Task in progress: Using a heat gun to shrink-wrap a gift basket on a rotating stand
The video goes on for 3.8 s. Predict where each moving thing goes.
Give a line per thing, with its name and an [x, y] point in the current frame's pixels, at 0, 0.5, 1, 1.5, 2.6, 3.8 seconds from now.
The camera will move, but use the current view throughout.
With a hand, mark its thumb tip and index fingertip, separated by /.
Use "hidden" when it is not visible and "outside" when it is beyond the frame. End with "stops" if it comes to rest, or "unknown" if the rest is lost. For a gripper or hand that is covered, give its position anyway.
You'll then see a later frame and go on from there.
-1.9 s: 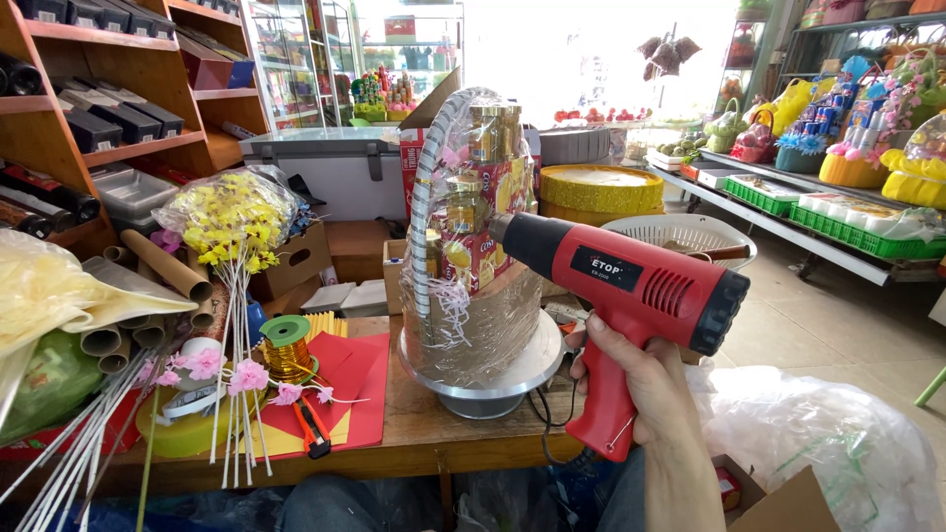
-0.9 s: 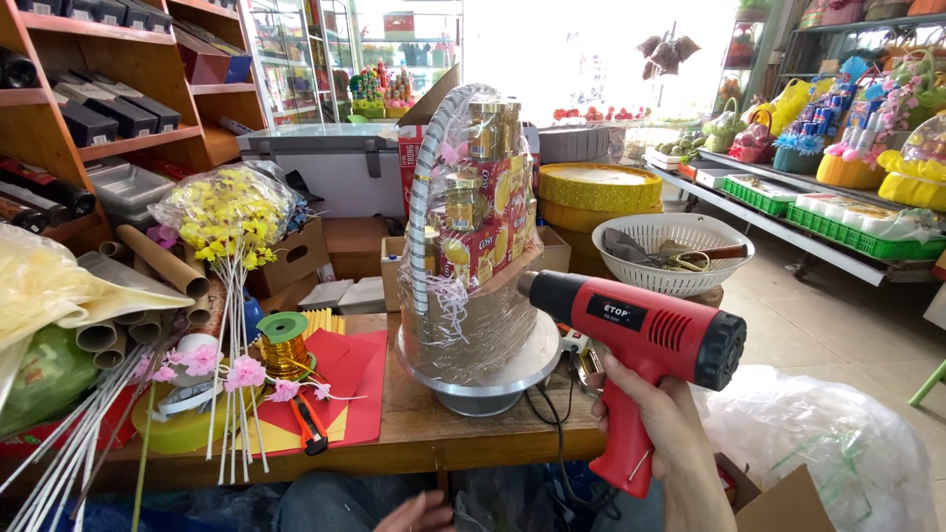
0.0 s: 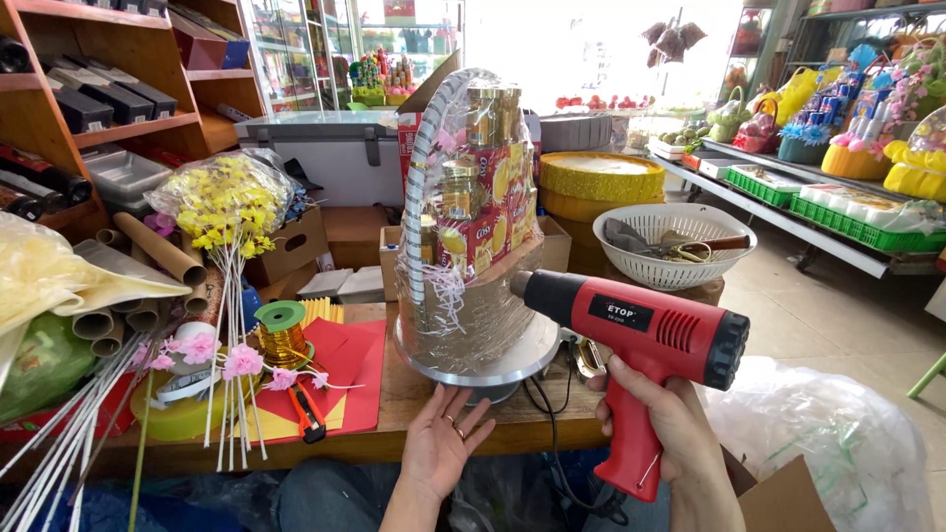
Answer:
red and black heat gun: [639, 337] [658, 331] [660, 328] [622, 278] [653, 217] [645, 186]
left hand: [438, 385]/[460, 384] [412, 386]/[428, 384] [404, 383]/[419, 383] [413, 385]/[435, 383] [399, 384]/[424, 378] [388, 383]/[417, 376]
right hand: [611, 362]/[603, 356] [625, 351]/[618, 346] [623, 346]/[617, 345] [584, 303]/[584, 298] [608, 240]/[609, 240] [599, 219]/[601, 221]

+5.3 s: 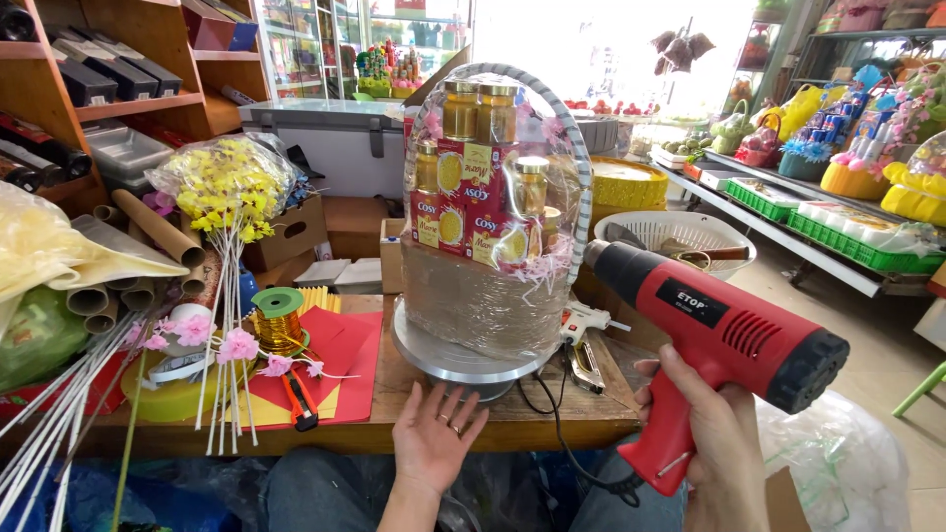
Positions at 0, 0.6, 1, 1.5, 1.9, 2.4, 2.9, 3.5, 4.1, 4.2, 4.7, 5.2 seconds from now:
red and black heat gun: [707, 331] [666, 364] [689, 363] [698, 365] [692, 366] [733, 256] [667, 63] [650, 71] [652, 95] [652, 98] [652, 128] [659, 161]
left hand: [416, 384]/[444, 385] [409, 382]/[440, 378] [401, 383]/[428, 377] [413, 381]/[442, 377] [403, 383]/[431, 377] [396, 379]/[423, 373] [403, 380]/[435, 379] [403, 378]/[436, 375] stops
right hand: [663, 350]/[658, 351] [633, 392]/[632, 381] [653, 390]/[650, 381] [660, 390]/[654, 387] [656, 392]/[648, 387] [692, 278]/[685, 275] [620, 94]/[622, 90] [607, 107]/[611, 96] [610, 130]/[616, 123] [611, 135]/[615, 124] [615, 165]/[620, 156] [623, 197]/[622, 180]

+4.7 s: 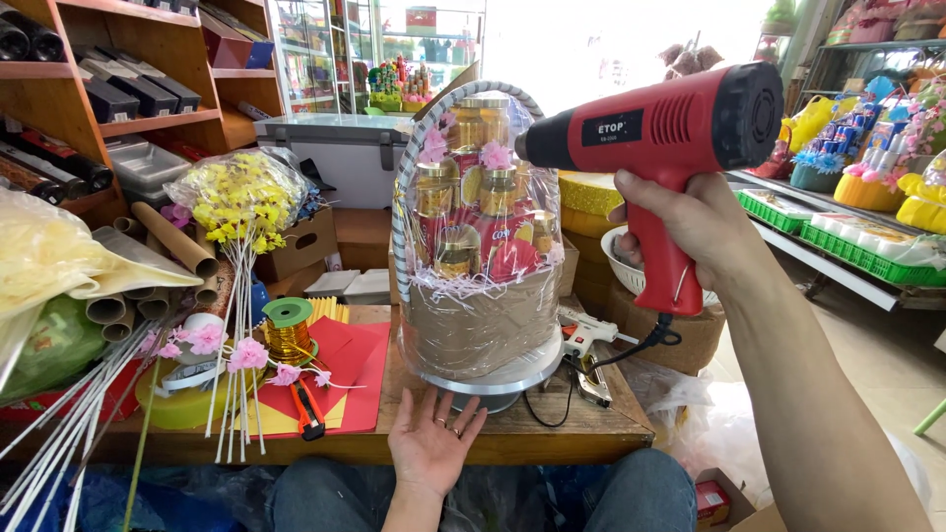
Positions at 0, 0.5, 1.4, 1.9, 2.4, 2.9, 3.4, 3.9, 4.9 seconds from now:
red and black heat gun: [650, 145] [657, 177] [653, 225] [651, 256] [654, 290] [667, 312] [666, 252] [669, 165] [659, 164]
left hand: [406, 388]/[440, 381] [406, 389]/[439, 381] [404, 389]/[436, 384] [404, 389]/[438, 379] [401, 389]/[435, 381] [399, 390]/[433, 380] [397, 391]/[432, 380] [393, 391]/[428, 381] [383, 393]/[416, 384]
right hand: [615, 180]/[620, 172] [622, 212]/[622, 194] [624, 260]/[620, 256] [626, 292]/[622, 281] [632, 325]/[629, 315] [643, 343]/[639, 339] [636, 279]/[636, 277] [632, 193]/[641, 185] [626, 194]/[633, 188]

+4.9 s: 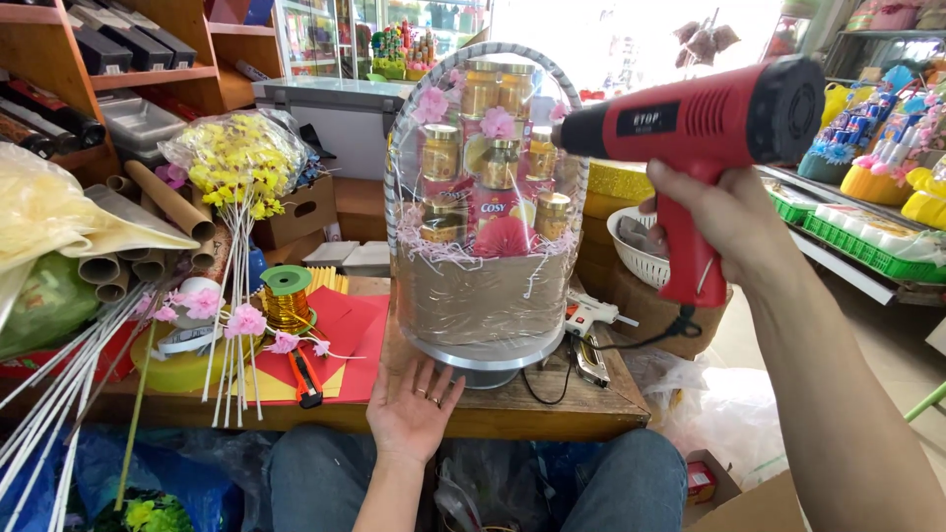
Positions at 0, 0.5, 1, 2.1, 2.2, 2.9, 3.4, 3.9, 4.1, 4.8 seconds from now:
red and black heat gun: [684, 139] [676, 233] [686, 296] [719, 271] [722, 260] [724, 191] [712, 111] [724, 155] [719, 175] [715, 236]
right hand: [647, 170]/[654, 164] [650, 266]/[651, 259] [660, 325]/[657, 318] [693, 289]/[686, 286] [695, 278]/[686, 275] [695, 209]/[689, 211] [674, 135]/[678, 128] [690, 168]/[688, 174] [688, 191]/[687, 193] [689, 247]/[684, 248]

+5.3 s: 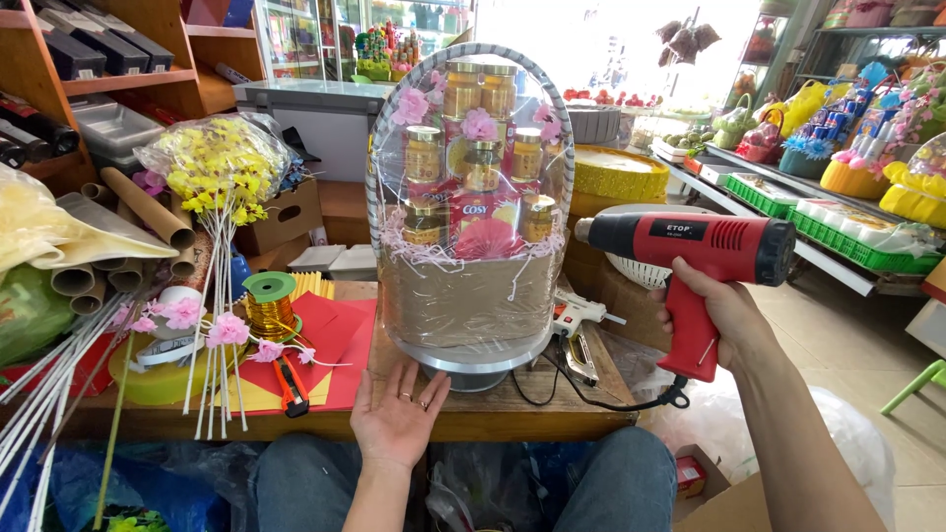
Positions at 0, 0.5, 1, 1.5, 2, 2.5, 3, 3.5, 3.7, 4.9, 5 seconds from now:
red and black heat gun: [695, 251] [685, 239] [642, 226] [614, 74] [592, 99] [575, 151] [598, 156] [567, 190] [558, 199] [592, 281] [597, 296]
left hand: [366, 370]/[402, 359] [366, 369]/[403, 359] [377, 370]/[413, 361] [399, 372]/[435, 368] [402, 373]/[436, 369] [404, 374]/[439, 371] [406, 374]/[440, 371] stops
right hand: [673, 264]/[667, 264] [663, 261]/[652, 261] [615, 251]/[607, 248] [572, 105]/[578, 111] [553, 132]/[553, 133] [541, 183]/[540, 192] [561, 190]/[565, 180] [536, 225]/[538, 221] [528, 234]/[528, 225] [560, 318]/[559, 309] [563, 332]/[564, 321]

